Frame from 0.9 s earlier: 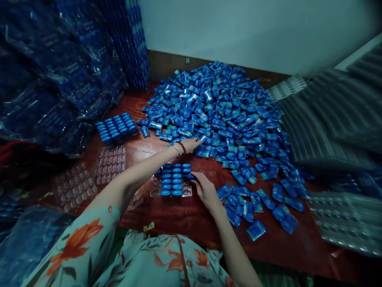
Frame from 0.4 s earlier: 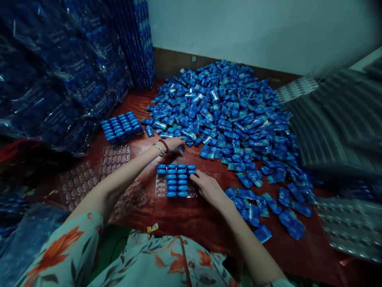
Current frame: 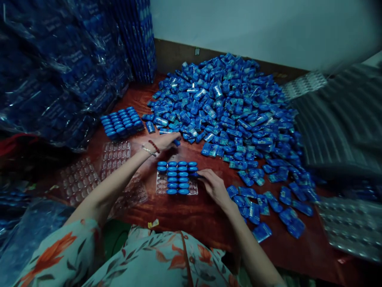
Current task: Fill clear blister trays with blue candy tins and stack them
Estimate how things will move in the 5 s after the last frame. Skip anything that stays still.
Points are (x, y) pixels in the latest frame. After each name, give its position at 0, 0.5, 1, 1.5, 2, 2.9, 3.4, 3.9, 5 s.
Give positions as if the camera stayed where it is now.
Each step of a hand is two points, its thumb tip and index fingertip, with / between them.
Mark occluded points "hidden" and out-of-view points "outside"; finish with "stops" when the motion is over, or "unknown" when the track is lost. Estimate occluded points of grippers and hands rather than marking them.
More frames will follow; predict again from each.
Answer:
blue candy tin: (177, 143) (154, 177) (163, 174) (174, 174) stops
blue candy tin: (193, 174) (193, 177) (193, 177) (205, 179) stops
blue candy tin: (189, 139) (189, 139) (189, 139) (189, 139) (178, 137) (171, 183) (173, 180) (174, 177) (172, 180)
blue candy tin: hidden (206, 148) (206, 148) (206, 148) (205, 152) (206, 161) (203, 158) (222, 189) (202, 183)
left hand: (175, 146)/(179, 141) (149, 181)/(150, 176) (159, 179)/(166, 179) (170, 155)/(174, 152) (180, 142)/(179, 137) (164, 186)/(172, 179) (164, 184)/(173, 177) (165, 181)/(172, 182) (180, 149)/(178, 150)
right hand: (202, 178)/(196, 174) (199, 182)/(189, 181) (197, 181)/(189, 178) (214, 172)/(207, 164) (204, 153)/(205, 145) (226, 169)/(222, 166) (202, 162)/(200, 152) (226, 190)/(227, 183) (217, 160)/(215, 155)

